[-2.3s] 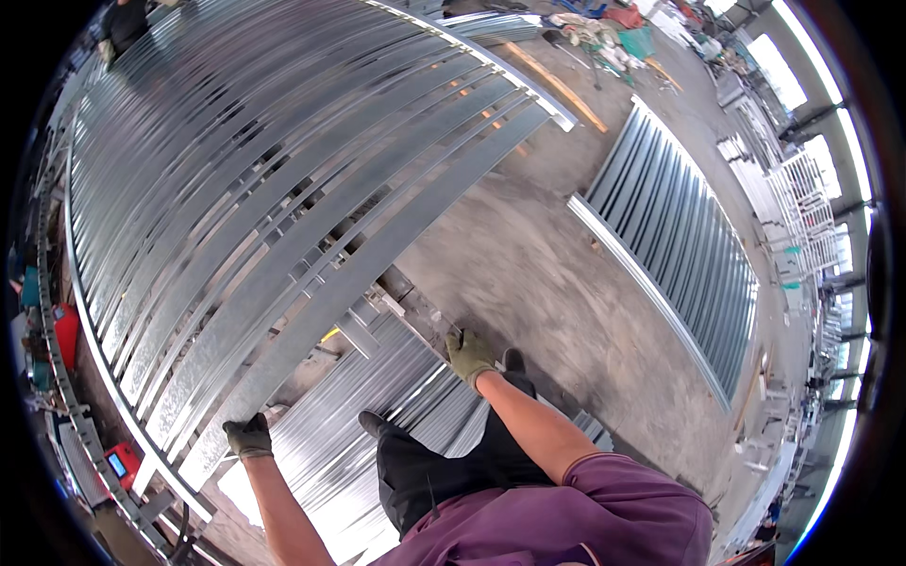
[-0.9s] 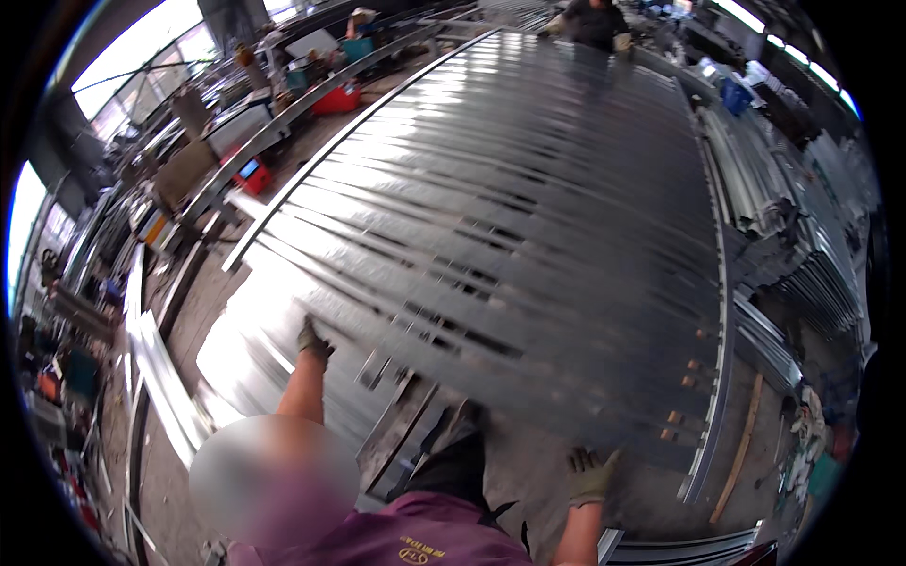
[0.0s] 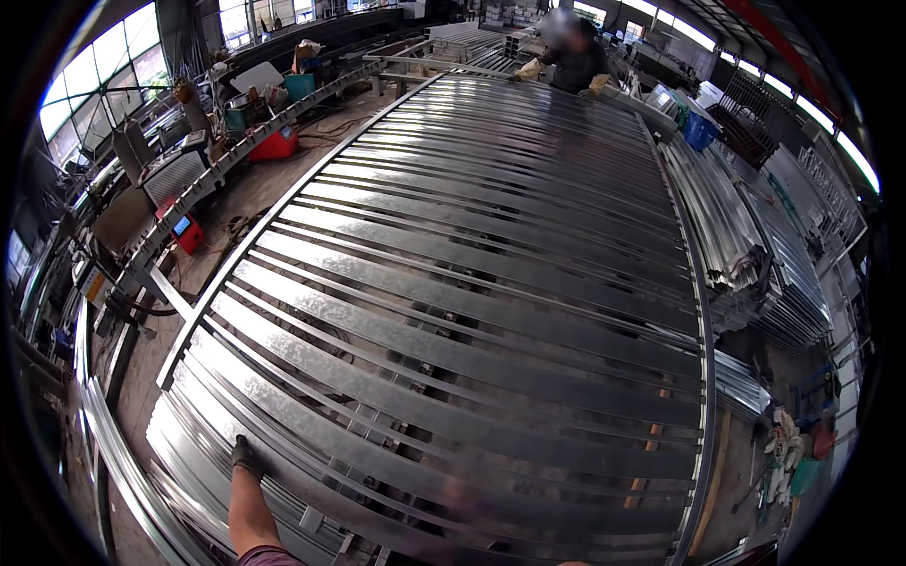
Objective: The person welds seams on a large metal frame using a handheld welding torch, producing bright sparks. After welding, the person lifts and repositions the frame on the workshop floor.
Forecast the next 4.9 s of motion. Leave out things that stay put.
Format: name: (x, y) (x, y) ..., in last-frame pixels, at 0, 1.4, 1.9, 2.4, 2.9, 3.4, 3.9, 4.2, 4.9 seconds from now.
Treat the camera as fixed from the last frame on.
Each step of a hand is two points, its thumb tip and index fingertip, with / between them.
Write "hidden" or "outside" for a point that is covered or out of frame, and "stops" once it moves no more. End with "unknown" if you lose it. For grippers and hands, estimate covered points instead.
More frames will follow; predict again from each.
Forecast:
large slatted metal fence panel: (481, 248) (525, 264) (581, 321) (607, 352) (615, 356) (581, 374) (609, 385) (646, 397) (653, 444)
left hand: (241, 435)/(257, 439) (264, 461)/(289, 461) (302, 492)/(323, 494) (323, 508)/(342, 508) outside/(340, 554) outside outside outside outside
right hand: (603, 542)/(575, 533) (632, 557)/(611, 546) (627, 559)/(614, 556) (656, 561)/(639, 563) outside outside outside outside outside

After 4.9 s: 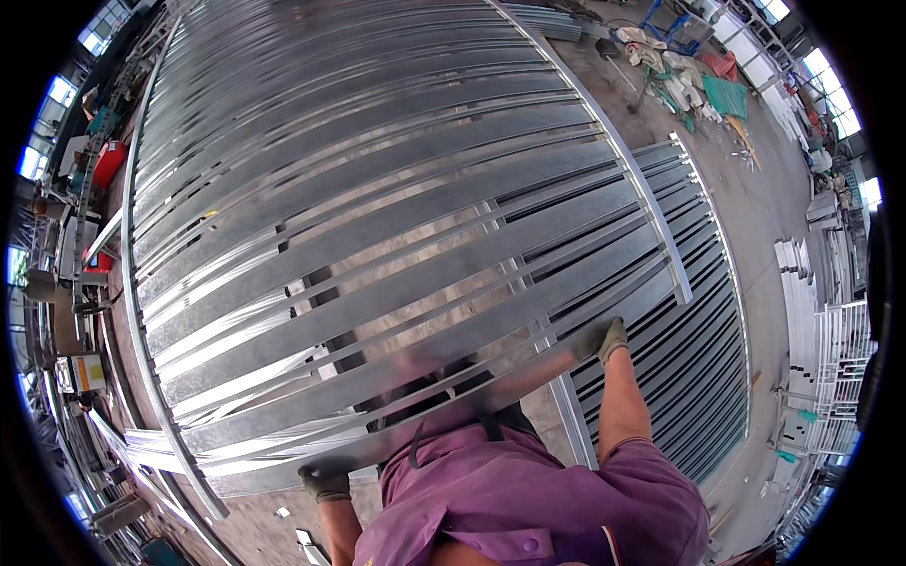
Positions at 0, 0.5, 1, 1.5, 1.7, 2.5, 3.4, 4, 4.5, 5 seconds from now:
large slatted metal fence panel: (361, 177) (391, 217) (420, 246) (468, 301) (493, 315) (512, 407) (554, 464) (571, 486) (585, 477) (578, 473)
left hand: (301, 463)/(315, 452) (341, 507)/(353, 491) (359, 526)/(369, 510) (375, 547)/(387, 538) (395, 549)/(405, 538) outside outside outside outside outside
right hand: (619, 316)/(603, 324) (641, 360)/(626, 363) (636, 381)/(621, 383) (637, 431)/(629, 434) (635, 440)/(630, 442) (645, 467)/(636, 467) (641, 486)/(635, 485) (635, 517)/(628, 513) (628, 516)/(619, 515) (630, 511)/(623, 512)

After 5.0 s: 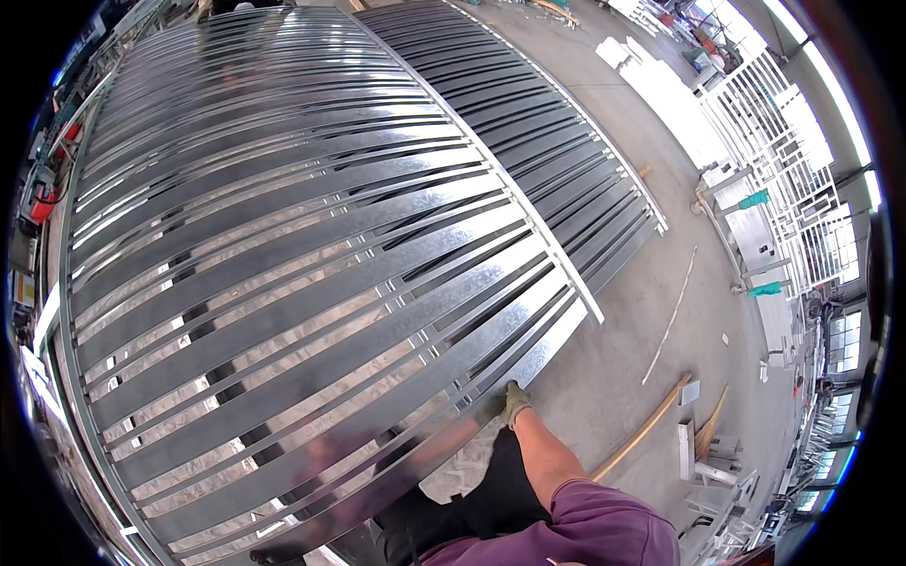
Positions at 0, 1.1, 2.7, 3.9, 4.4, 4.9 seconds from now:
large slatted metal fence panel: (283, 205) (388, 231) (460, 213) (411, 129) stops
left hand: (247, 528)/(260, 511) (367, 448)/(377, 432) (466, 417)/(456, 429) (398, 479)/(406, 486) (369, 555)/(383, 554) outside
right hand: (510, 380)/(502, 391) (584, 354)/(580, 362) (543, 365)/(539, 371) (492, 396)/(497, 406) (507, 428)/(514, 434) (366, 425)/(378, 428)

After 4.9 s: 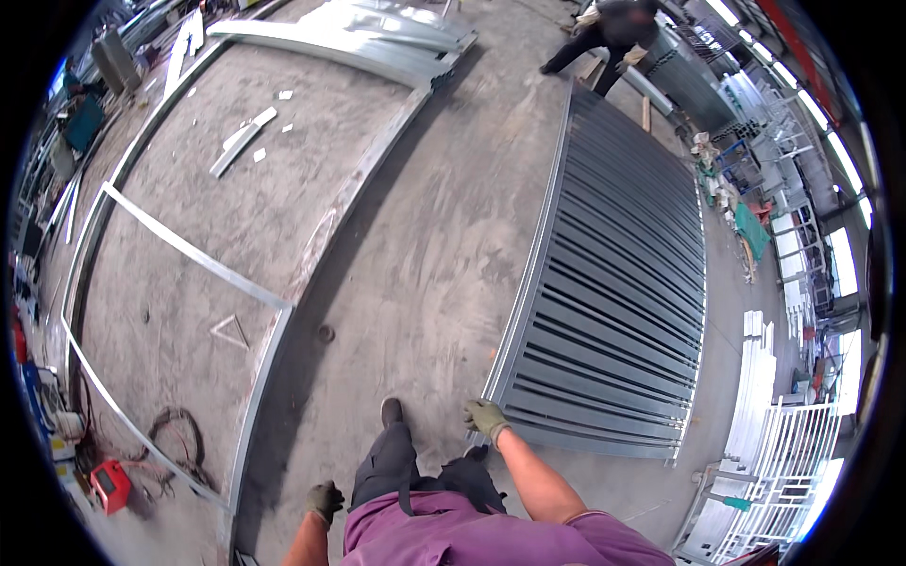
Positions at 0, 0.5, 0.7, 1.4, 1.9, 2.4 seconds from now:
left hand: (331, 481)/(336, 488) (287, 403)/(288, 410) (289, 375)/(290, 385) (327, 371)/(327, 379) (267, 180)/(269, 193) (291, 214)/(282, 219)
right hand: (466, 402)/(464, 408) (497, 463)/(498, 466) (480, 446)/(483, 445) (514, 249)/(511, 260) (465, 216)/(464, 222) (436, 155)/(438, 164)

